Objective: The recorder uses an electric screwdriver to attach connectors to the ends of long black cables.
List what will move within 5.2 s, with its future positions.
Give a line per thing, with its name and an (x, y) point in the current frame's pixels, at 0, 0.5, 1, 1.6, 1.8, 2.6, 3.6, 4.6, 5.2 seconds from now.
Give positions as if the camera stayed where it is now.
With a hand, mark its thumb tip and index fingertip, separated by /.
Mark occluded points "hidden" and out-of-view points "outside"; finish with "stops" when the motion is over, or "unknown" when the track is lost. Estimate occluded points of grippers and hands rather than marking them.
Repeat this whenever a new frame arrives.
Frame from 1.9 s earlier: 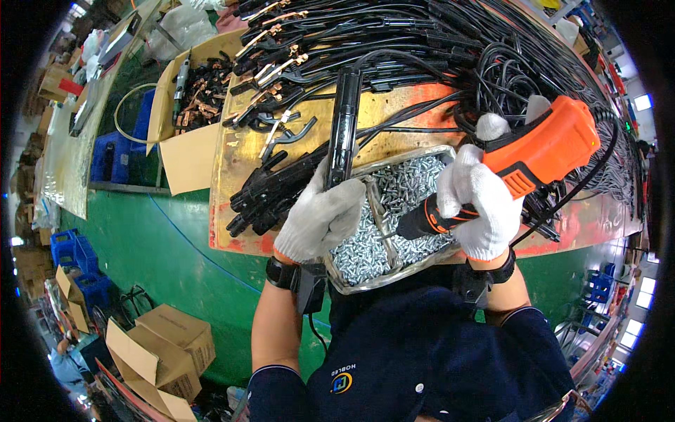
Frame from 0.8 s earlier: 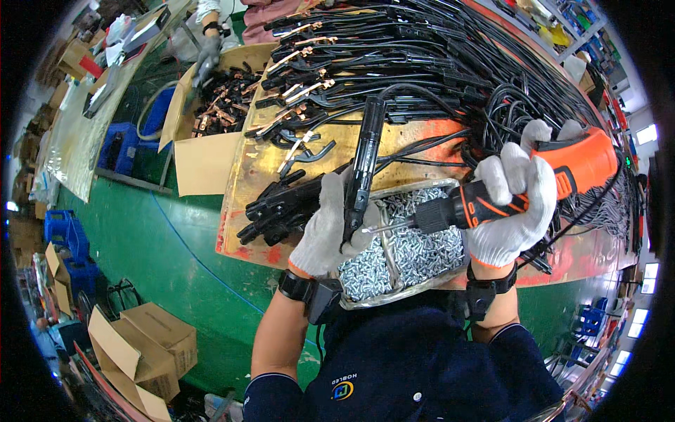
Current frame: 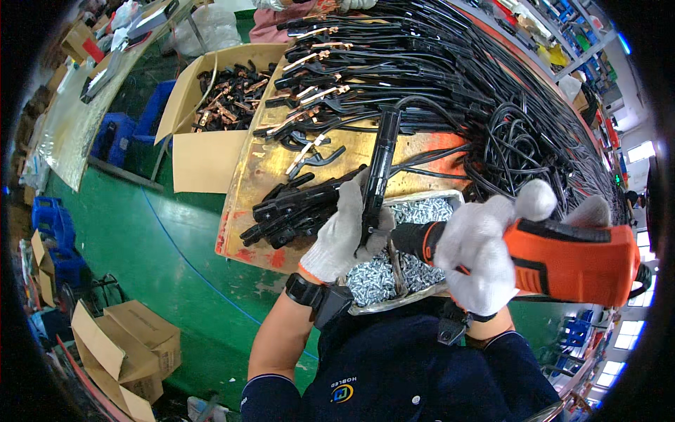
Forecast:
orange electric screwdriver: (522, 256) (515, 235) (560, 230) (540, 228) (547, 215) (507, 153) (532, 185) (517, 176) (523, 194)
left hand: (364, 192)/(370, 172) (354, 186)/(372, 174) (370, 214)/(369, 191) (379, 219)/(373, 199) (379, 221)/(373, 203) (390, 221)/(373, 183) (396, 219)/(375, 183) (394, 216)/(372, 189) (390, 223)/(378, 194)
right hand: (570, 226)/(544, 204) (477, 223)/(468, 192) (547, 210)/(542, 208) (533, 212)/(557, 189) (553, 200)/(555, 181) (510, 136)/(515, 113) (499, 160)/(522, 111) (449, 147)/(480, 131) (467, 186)/(513, 142)

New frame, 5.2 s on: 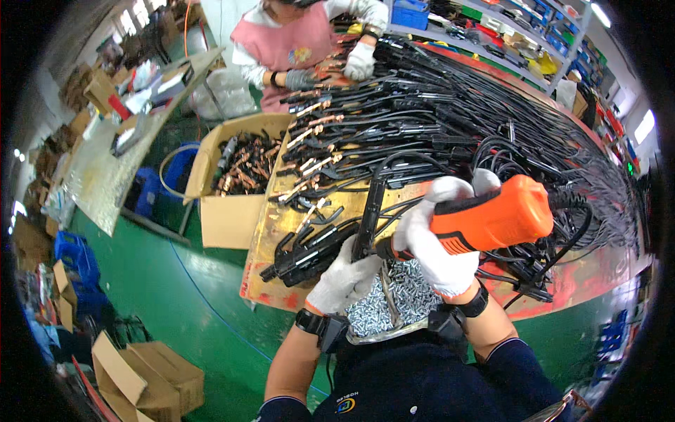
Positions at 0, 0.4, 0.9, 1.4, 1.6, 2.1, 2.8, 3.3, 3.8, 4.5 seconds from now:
orange electric screwdriver: (469, 225) (524, 228) (448, 254) (462, 251) stops
black electrode holder on cable: (368, 224) (324, 259) (322, 261) hidden hidden hidden hidden hidden hidden hidden
left hand: (378, 265)/(371, 242) (303, 282)/(306, 246) (299, 289)/(303, 251) (383, 257)/(389, 235) (424, 241)/(433, 218) (374, 28)/(371, 11) outside outside outside outside
right hand: (416, 228)/(446, 185) (516, 223)/(520, 190) (437, 256)/(455, 218) (366, 285)/(360, 237) (303, 329)/(287, 287) (399, 324)/(370, 295) (606, 298)/(609, 236) (610, 293)/(614, 239) (612, 286)/(618, 240) (611, 278)/(618, 247)

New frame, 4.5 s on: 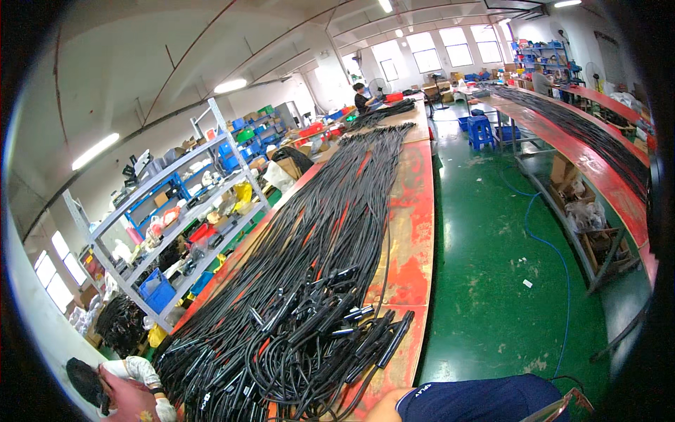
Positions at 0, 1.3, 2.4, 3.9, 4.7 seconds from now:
left hand: (116, 375)/(111, 373) (130, 402)/(125, 399) outside unknown
right hand: (303, 394)/(246, 420) (333, 375)/outside (221, 416)/outside unknown

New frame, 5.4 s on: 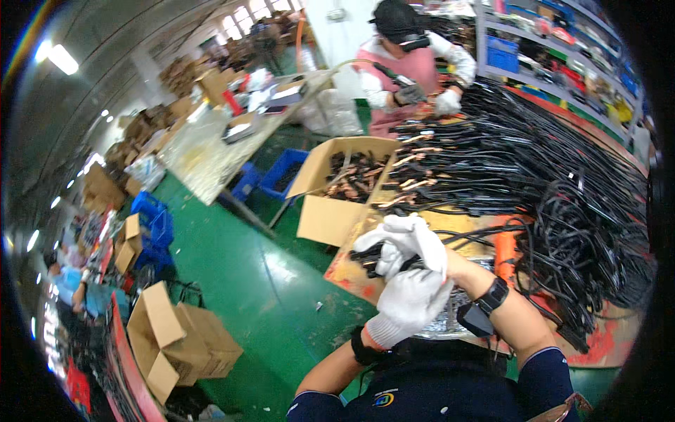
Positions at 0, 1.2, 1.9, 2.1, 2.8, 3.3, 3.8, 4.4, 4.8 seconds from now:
left hand: (449, 286)/(441, 281) (478, 289)/(466, 290) (489, 250)/(471, 253) (465, 215)/(454, 212) (482, 236)/(483, 206) (485, 242)/(477, 229) (483, 277)/(487, 269) (413, 230)/(415, 225) (415, 230)/(399, 224)
right hand: (392, 218)/(364, 244) (473, 161)/(428, 166) (492, 146)/(445, 142) (520, 144)/(501, 118) (529, 160)/(529, 140) (480, 156)/(492, 131) (519, 187)/(498, 179) (558, 313)/(559, 299) (540, 300)/(542, 285)

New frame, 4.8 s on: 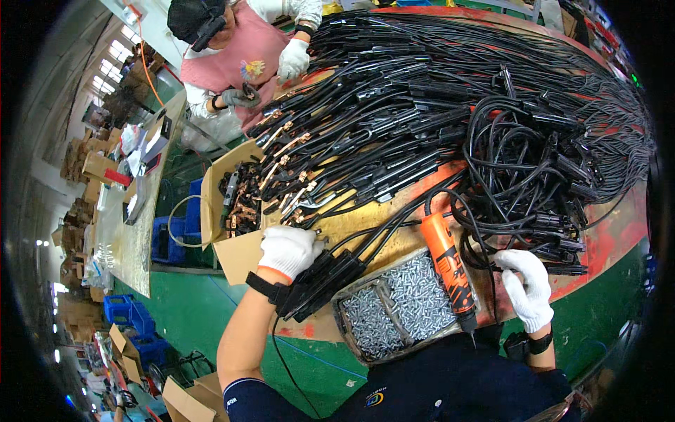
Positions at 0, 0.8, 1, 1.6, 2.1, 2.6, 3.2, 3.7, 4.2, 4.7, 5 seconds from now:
orange electric screwdriver: (450, 268) (450, 268) (450, 268) hidden hidden hidden (444, 260) (456, 250) (505, 230) (494, 267) (489, 270)
black electrode holder on cable: (301, 245) (297, 283) (321, 302) (399, 292) (395, 294) (409, 284) (349, 269) (345, 259) (347, 251) (352, 250) (352, 251)
left hand: (322, 244)/(303, 245) (318, 288)/(295, 288) (338, 320)/(324, 312) (367, 309)/(363, 287) (369, 283)/(358, 254) (388, 285)/(389, 261) (368, 305)/(361, 275) (359, 293)/(357, 266) (361, 280)/(362, 257) (368, 281)/(366, 260) (369, 282)/(368, 259)
right hand: (507, 276)/(503, 259) (446, 165)/(411, 173) (437, 176)/(425, 184) (406, 196)/(398, 209) (391, 207)/(389, 220) (403, 191)/(399, 199) (452, 276)/(463, 248) (446, 278)/(462, 233) (533, 223)/(499, 193) (435, 296)/(448, 246) (436, 292)/(438, 252)

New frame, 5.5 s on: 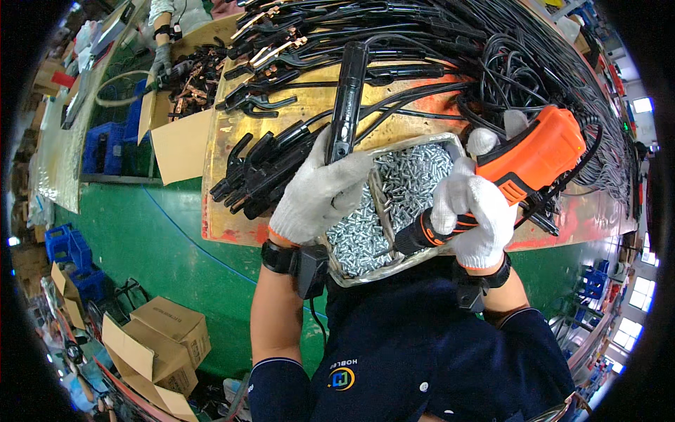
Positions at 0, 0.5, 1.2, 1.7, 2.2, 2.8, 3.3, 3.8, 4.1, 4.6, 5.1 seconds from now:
orange electric screwdriver: (496, 185) (492, 189) (536, 160) (532, 167) (583, 215) (598, 213) (542, 202) (623, 224) (574, 200) (575, 183) (565, 161)
black electrode holder on cable: (345, 118) (345, 117) (368, 147) (401, 165) (402, 162) (392, 158) (398, 155) (386, 155) (392, 156) (392, 160) (395, 166)
left hand: (364, 166)/(359, 140) (361, 158)/(355, 142) (383, 200)/(370, 186) (373, 181)/(412, 215) (433, 213)/(404, 195) (387, 178)/(398, 175) (397, 167)/(410, 181) (387, 188)/(390, 188) (417, 199)/(402, 195) (423, 203)/(405, 192) (430, 210)/(418, 193)
right hand: (474, 179)/(467, 133) (463, 192)/(470, 142) (563, 130)/(563, 102) (551, 142)/(558, 125) (577, 201)/(583, 153) (551, 243)/(608, 123) (497, 146)/(492, 146) (628, 232)/(624, 218) (555, 183)/(567, 150) (573, 166)/(574, 138) (582, 143)/(590, 114)

